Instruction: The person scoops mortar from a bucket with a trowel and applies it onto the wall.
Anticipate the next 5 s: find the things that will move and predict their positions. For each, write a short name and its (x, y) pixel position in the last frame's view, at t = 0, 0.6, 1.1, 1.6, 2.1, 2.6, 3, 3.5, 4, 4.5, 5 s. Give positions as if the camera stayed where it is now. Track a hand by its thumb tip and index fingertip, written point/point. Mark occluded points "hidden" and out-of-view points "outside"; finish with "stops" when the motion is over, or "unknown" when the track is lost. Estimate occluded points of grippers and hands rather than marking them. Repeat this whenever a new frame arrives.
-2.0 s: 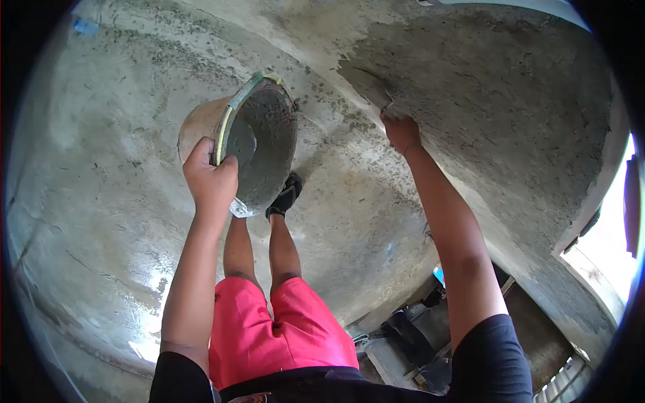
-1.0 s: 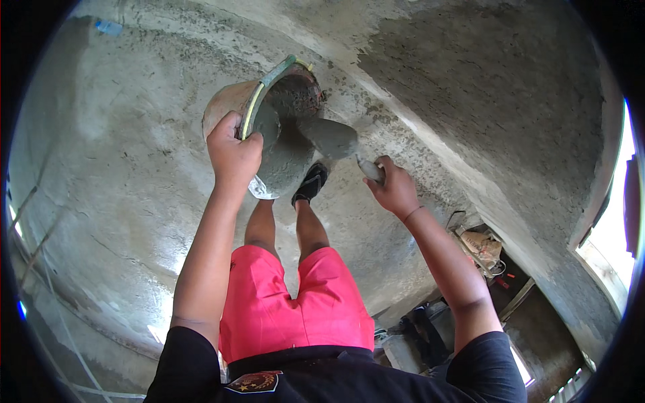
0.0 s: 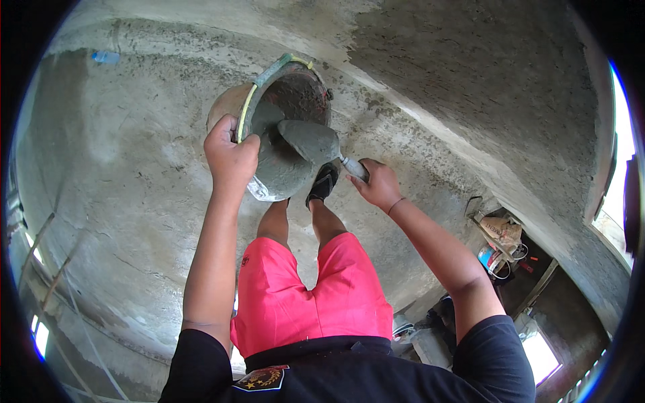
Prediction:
mortar bucket with yellow handle: (276, 127) (272, 117) (271, 112) (267, 120) (268, 131) (264, 137) (260, 139) (261, 145) (299, 176) (375, 227) (420, 285)
metal trowel: (321, 144) (328, 134) (362, 105) (376, 71) (385, 78) (382, 68) (381, 66) (383, 67) (403, 171) (393, 224) (363, 218)
left hand: (250, 137)/(242, 141) (250, 125)/(244, 129) (246, 122)/(242, 123) (243, 133)/(238, 137) (246, 147)/(244, 146) (244, 151)/(237, 156) (242, 152)/(236, 157) (241, 162)/(233, 167) (238, 176)/(227, 179) (259, 208)/(247, 219) (297, 299)/(300, 323)
right hand: (349, 178)/(359, 169) (356, 170)/(366, 159) (379, 148)/(389, 138) (385, 97)/(394, 107) (386, 107)/(390, 122) (393, 95)/(399, 112) (391, 82)/(397, 98) (393, 85)/(398, 102) (405, 228)/(408, 219) (421, 271)/(439, 253) (426, 241)/(436, 221)

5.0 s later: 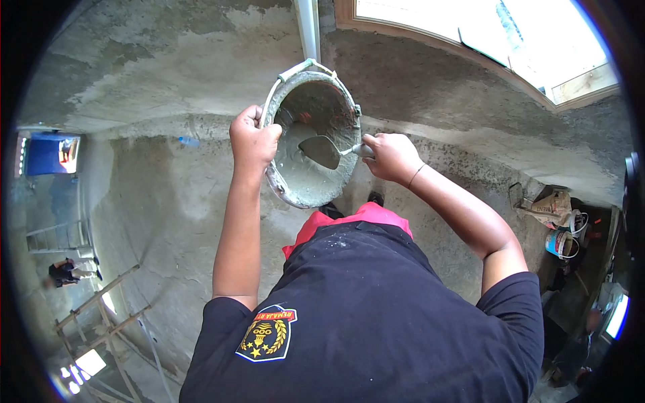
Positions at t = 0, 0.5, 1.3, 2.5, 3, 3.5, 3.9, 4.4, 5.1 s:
mortar bucket with yellow handle: (313, 136) (316, 135) (314, 133) (305, 130) (307, 129) (311, 131) (302, 133) (295, 132) (297, 157)
metal trowel: (326, 152) (324, 158) (345, 145) (349, 136) (349, 140) (357, 132) (363, 137) (371, 127) (383, 107)
left hand: (274, 128)/(271, 124) (278, 125)/(275, 123) (281, 127)/(277, 126) (277, 132)/(272, 131) (279, 133)/(274, 131) (283, 136)/(278, 138) (282, 138)/(278, 140) (278, 140)/(275, 142) (282, 167)/(279, 169)
right hand: (370, 159)/(371, 148) (370, 165)/(370, 153) (380, 171)/(385, 162) (378, 163)/(386, 153) (380, 163)/(386, 156) (385, 156)/(393, 150) (386, 164)/(395, 158) (391, 150)/(400, 150) (395, 125)/(399, 121)

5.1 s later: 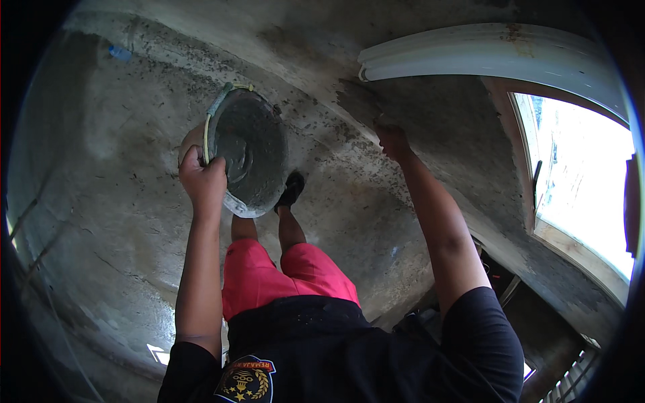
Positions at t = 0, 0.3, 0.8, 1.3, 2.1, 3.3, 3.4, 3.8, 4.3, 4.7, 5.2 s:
mortar bucket with yellow handle: (242, 151) (249, 151) (248, 147) (250, 148) (247, 153) (249, 162) (251, 164) (262, 169) (290, 166) (304, 170) (304, 178)
metal trowel: (367, 107) (372, 121) (367, 109) (372, 111) (368, 102) (367, 101) (367, 100) (381, 146) (333, 165) (314, 168) (288, 186)
left hand: (216, 159)/(211, 162) (223, 160)/(217, 165) (225, 157)/(218, 161) (228, 157)/(221, 162) (228, 161)/(219, 166) (209, 161)/(204, 161) (208, 162)/(203, 161) (215, 160)/(212, 158) (240, 150)/(241, 144) (262, 143)/(262, 137) (255, 154)/(252, 154)
right hand: (370, 134)/(375, 130) (373, 142)/(375, 154) (369, 131)/(377, 137) (372, 131)/(376, 148) (371, 118)/(378, 132) (378, 120)/(389, 126) (378, 118)/(387, 126) (376, 177)/(381, 179) (379, 197)/(380, 188) (372, 186)/(362, 177) (343, 211)/(337, 190)

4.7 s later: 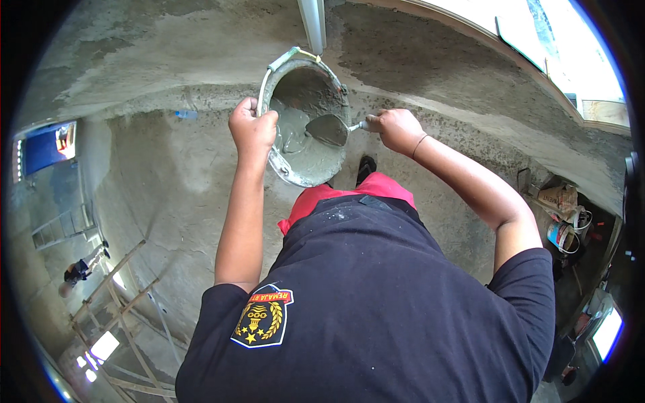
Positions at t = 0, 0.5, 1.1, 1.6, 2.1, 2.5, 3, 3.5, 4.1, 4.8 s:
mortar bucket with yellow handle: (305, 121) (304, 123) (300, 125) (297, 127) (293, 129) (293, 128) (292, 129) (290, 131) stops
metal trowel: (334, 129) (320, 148) (336, 134) (329, 133) (329, 133) (329, 134) (330, 136) (332, 135) (333, 135) (337, 134)
left hand: (271, 113)/(268, 109) (267, 119)/(263, 117) (265, 125)/(261, 124) (262, 129)/(258, 128) (261, 132)/(257, 130) (261, 132)/(257, 131) (261, 134)/(256, 133) stops
right hand: (386, 127)/(376, 123) (371, 156)/(361, 141) (380, 155)/(374, 139) (376, 152)/(370, 135) (373, 154)/(368, 136) (374, 155)/(369, 137) (370, 158)/(368, 141) (368, 157)/(372, 143) stops

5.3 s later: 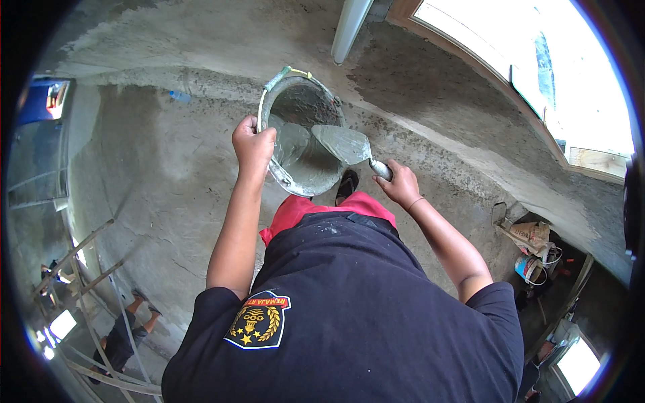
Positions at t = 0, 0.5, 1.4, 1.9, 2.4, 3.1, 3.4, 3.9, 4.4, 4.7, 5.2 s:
mortar bucket with yellow handle: (302, 133) (302, 132) (305, 129) (299, 134) (299, 141) (303, 144) (304, 146) (306, 146) (307, 146) (307, 146) (304, 138)
metal trowel: (350, 145) (355, 143) (381, 126) (382, 101) (379, 97) (377, 96) (382, 97) (381, 95) (380, 92) (376, 103) (394, 101)
left hand: (270, 132)/(265, 132) (272, 132)/(267, 133) (278, 134)/(276, 133) (278, 144)/(275, 145) (281, 153)/(278, 154) (287, 156)/(284, 156) (287, 157)/(284, 158) (289, 157)/(285, 159) (291, 157)/(287, 159) (293, 157)/(288, 159) (285, 143)/(281, 145)
right hand: (375, 178)/(383, 166) (380, 176)/(387, 164) (400, 157)/(409, 147) (394, 126)/(403, 123) (388, 115)/(395, 118) (384, 109)/(391, 123) (390, 116)/(394, 121) (388, 107)/(393, 118) (388, 102)/(393, 114) (382, 115)/(392, 125) (408, 127)/(413, 127)

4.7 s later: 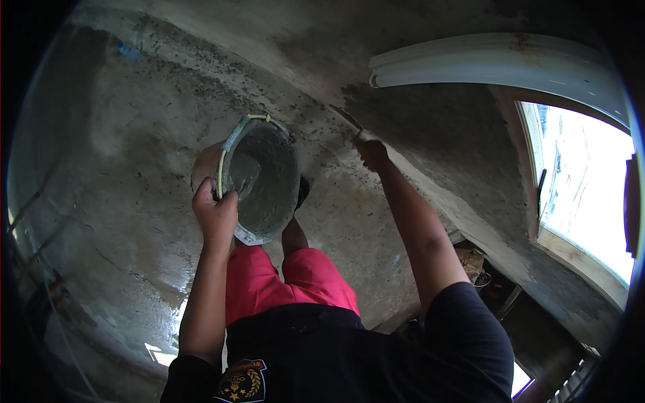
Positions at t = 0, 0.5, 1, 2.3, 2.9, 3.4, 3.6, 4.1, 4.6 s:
mortar bucket with yellow handle: (252, 179) (249, 177) (220, 207) (248, 250) (236, 217) (239, 215) (240, 212) (243, 206) (243, 197)
metal trowel: (351, 121) (377, 129) (292, 186) (234, 225) (294, 198) (292, 195) (297, 194) (300, 195) (321, 187)
left hand: (229, 193)/(222, 197) (221, 181)/(214, 183) (167, 176)/(156, 178) (163, 205)/(145, 214) (159, 192)/(154, 186) (164, 189)/(156, 187) (167, 185)/(156, 185) (172, 185)/(165, 180) (180, 178)/(171, 179)
right hand: (354, 138)/(361, 152) (385, 167)/(389, 164) (364, 231)/(367, 207) (314, 259)/(312, 236) (329, 257)/(344, 239) (329, 253)/(344, 234) (331, 249)/(346, 232) (333, 244)/(346, 227) (341, 241)/(354, 229)

